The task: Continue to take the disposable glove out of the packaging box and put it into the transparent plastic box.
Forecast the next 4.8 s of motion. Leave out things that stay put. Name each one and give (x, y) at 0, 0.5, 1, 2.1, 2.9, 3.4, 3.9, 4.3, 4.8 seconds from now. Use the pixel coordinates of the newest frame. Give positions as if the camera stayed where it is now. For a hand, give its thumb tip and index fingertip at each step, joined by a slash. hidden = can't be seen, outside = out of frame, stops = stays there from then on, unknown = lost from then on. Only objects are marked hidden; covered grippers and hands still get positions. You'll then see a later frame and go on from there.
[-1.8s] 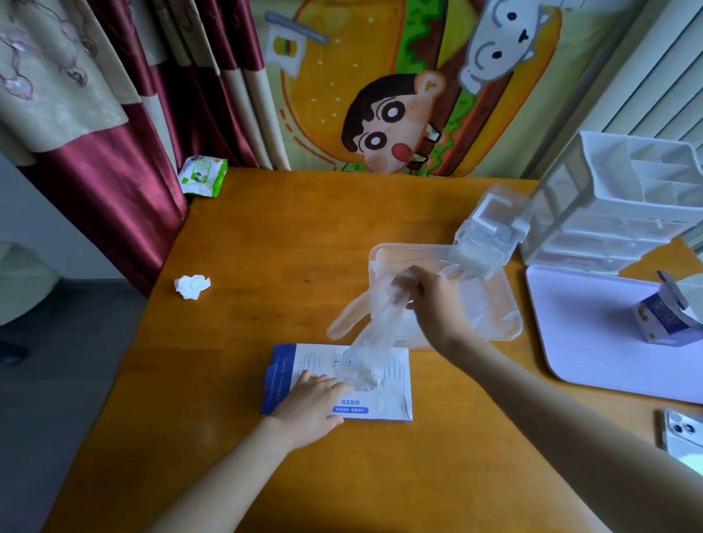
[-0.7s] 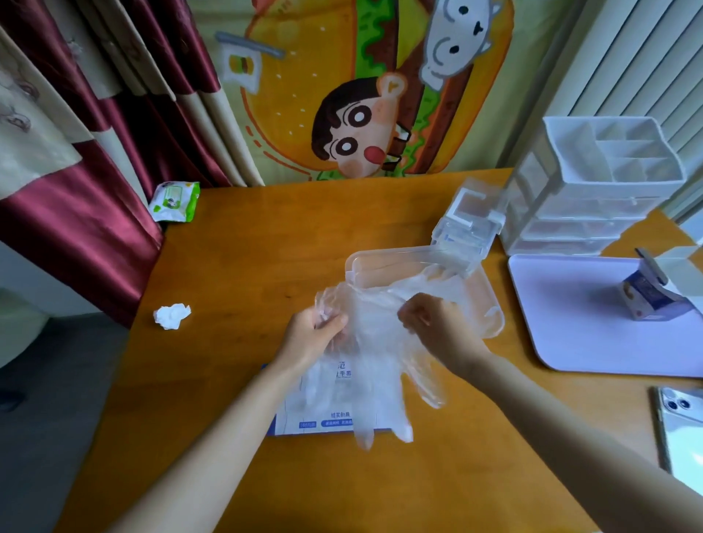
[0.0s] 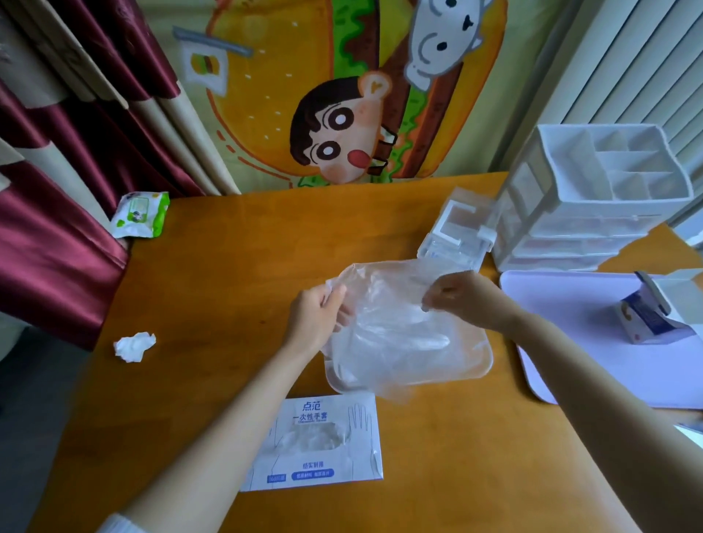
clear disposable glove: (387, 327) (391, 330) (386, 316) (393, 342) (390, 339) (395, 345) stops
clear disposable glove: hidden hidden hidden hidden hidden hidden (295, 437) (308, 427) (296, 466)
left hand: (340, 286)/(351, 303) (369, 281)/(365, 317) (336, 275)/(344, 296) (368, 366)/(379, 327) (371, 336)/(376, 315) (280, 400)/(287, 377) (300, 471)/(293, 410) (302, 470)/(284, 407) (300, 468)/(294, 411)
right hand: (426, 299)/(427, 304) (398, 292)/(387, 297) (408, 282)/(414, 298) (390, 341)/(380, 317) (396, 329)/(395, 300) (343, 445)/(312, 432) (306, 440)/(293, 430) (328, 392)/(330, 400) (302, 470)/(296, 445)

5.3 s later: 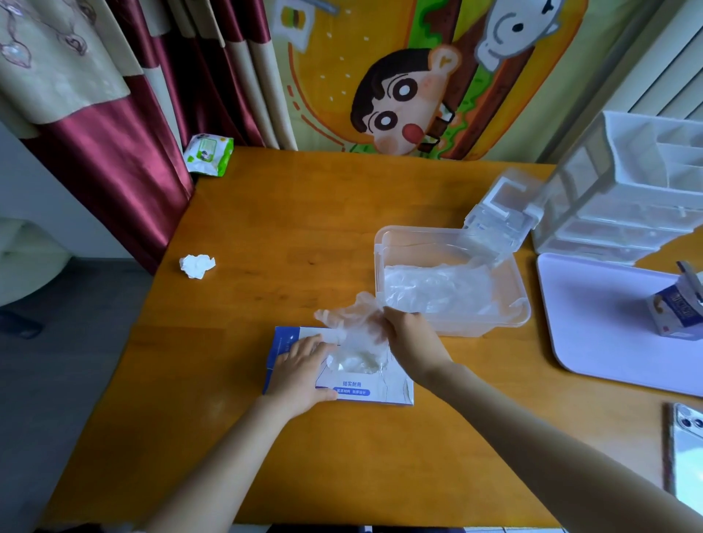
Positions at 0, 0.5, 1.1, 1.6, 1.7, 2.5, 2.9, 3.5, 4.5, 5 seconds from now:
blue and white glove packaging box: (344, 367) (347, 371) (347, 371) (352, 372) (352, 372) (364, 372) stops
clear disposable glove: (357, 324) (367, 349) (359, 340) (380, 327) (408, 302) (448, 364) (433, 294) (449, 253) (435, 290) (429, 302)
left hand: (340, 387)/(337, 338) (374, 338)/(366, 296) (354, 312)/(357, 314) (345, 381)/(346, 335) (345, 382)/(347, 337) (431, 325)/(418, 319) (398, 265)/(394, 275) (387, 227)/(393, 242) (397, 300)/(409, 281) (394, 304)/(407, 280)
right hand: (386, 317)/(383, 333) (370, 338)/(368, 351) (374, 344)/(369, 351) (421, 344)/(421, 358) (427, 332)/(418, 338) (433, 336)/(441, 345) (456, 324)/(457, 316) (482, 244)/(470, 257) (459, 262)/(463, 250) (449, 310)/(446, 265)

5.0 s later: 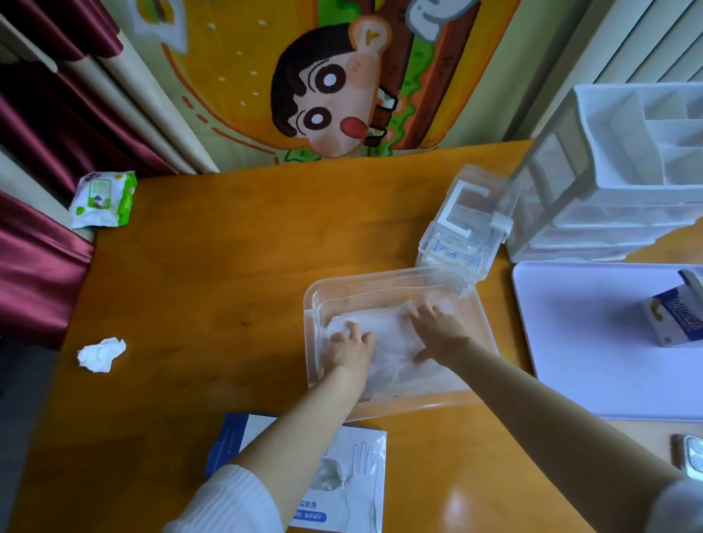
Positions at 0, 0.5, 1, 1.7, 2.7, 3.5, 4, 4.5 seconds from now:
blue and white glove packaging box: (328, 476) (328, 476) (328, 476) (296, 481) (299, 491) (298, 494) (303, 498) (305, 494)
clear disposable glove: (390, 349) (388, 342) (384, 381) (384, 381) (384, 381) (384, 381) (384, 381) hidden
clear disposable glove: hidden hidden hidden (295, 477) (300, 486) (306, 482) (319, 473) (348, 444)
left hand: (348, 361)/(362, 324) (353, 352)/(360, 328) (262, 406)/(275, 396) (299, 500)/(288, 435) (300, 500)/(286, 434) (301, 497)/(289, 430) (303, 496)/(287, 427) (301, 498)/(279, 422)
right hand: (414, 356)/(406, 298) (411, 335)/(406, 312) (323, 477)/(313, 468) (339, 511)/(330, 497) (313, 451)/(318, 450) (321, 443)/(323, 445) (382, 409)/(362, 425) (429, 364)/(409, 373)

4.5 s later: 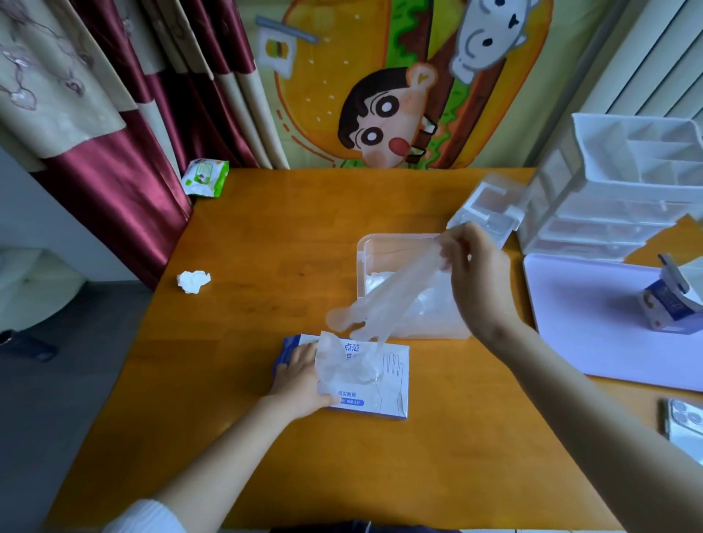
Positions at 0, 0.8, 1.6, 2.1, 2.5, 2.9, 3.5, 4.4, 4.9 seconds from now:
clear disposable glove: (395, 297) (391, 292) (428, 314) (444, 324) (414, 302) (408, 278) (400, 296) (402, 314) (401, 311)
left hand: (338, 396)/(325, 342) (389, 278)/(395, 269) (386, 329)/(387, 318) (405, 298)/(406, 283) (381, 271)/(378, 269) (358, 246)/(360, 254) (349, 264)/(355, 259) (373, 332)/(382, 310) (373, 334)/(378, 301)
right hand: (455, 240)/(441, 247) (410, 274)/(421, 255) (461, 290)/(450, 297) (434, 303)/(436, 316) (434, 297)/(438, 276) (436, 249)/(426, 269) (417, 263)/(425, 270) (398, 305)/(398, 285) (424, 331)/(418, 282)

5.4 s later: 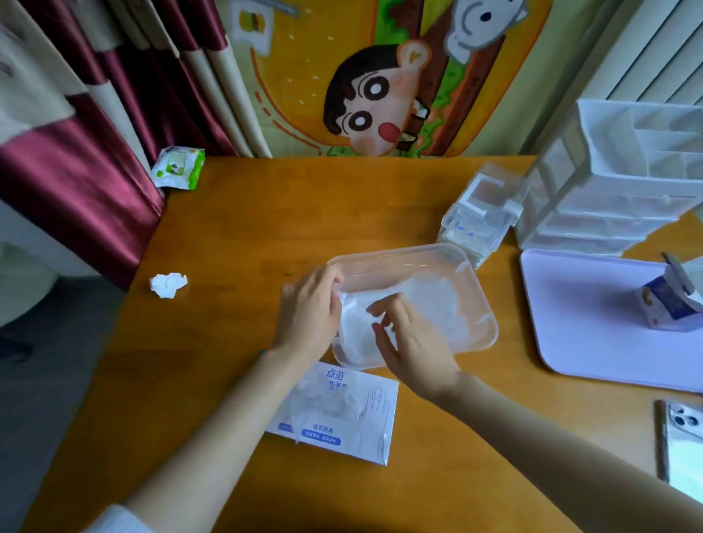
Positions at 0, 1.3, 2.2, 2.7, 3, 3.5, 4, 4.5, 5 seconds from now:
clear disposable glove: (323, 398) (363, 346) (364, 326) (397, 301) (394, 314) (393, 315) (393, 316) (396, 316) (397, 323)
left hand: (331, 297)/(340, 287) (300, 414)/(314, 371) (325, 282)/(330, 287) (341, 268)/(344, 269) (336, 289)/(346, 278) (360, 340)/(369, 327) (359, 336)/(378, 324) (356, 344)/(380, 309) (382, 287)/(385, 271)
right hand: (373, 323)/(369, 311) (399, 291)/(397, 306) (377, 360)/(381, 317) (431, 263)/(431, 282) (419, 275)/(429, 285) (407, 300)/(404, 295) (404, 313)/(395, 287) (431, 335)/(411, 293) (393, 289)/(391, 271)

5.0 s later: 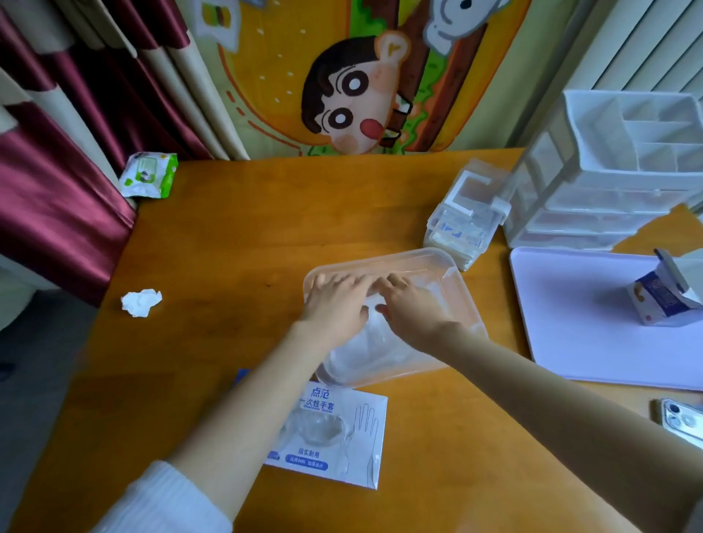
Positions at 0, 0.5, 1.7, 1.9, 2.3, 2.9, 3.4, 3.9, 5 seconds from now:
blue and white glove packaging box: (317, 430) (299, 435) (315, 431) stops
clear disposable glove: hidden hidden (362, 375) (354, 391) (356, 334) (379, 299) (385, 330) (386, 335) (386, 329)
left hand: (366, 299)/(369, 281) (276, 387)/(290, 368) (292, 380)/(302, 363) (368, 382)/(358, 314) (342, 300)/(340, 299) (327, 269)/(319, 270) (361, 320)/(370, 307) (359, 334)/(369, 321) (351, 322)/(360, 306)
right hand: (378, 300)/(376, 280) (304, 448)/(305, 415) (387, 319)/(370, 330) (357, 368)/(358, 372) (396, 416)/(360, 347) (425, 263)/(419, 273) (415, 295)/(415, 293) (391, 318)/(376, 309) (394, 321)/(391, 299)

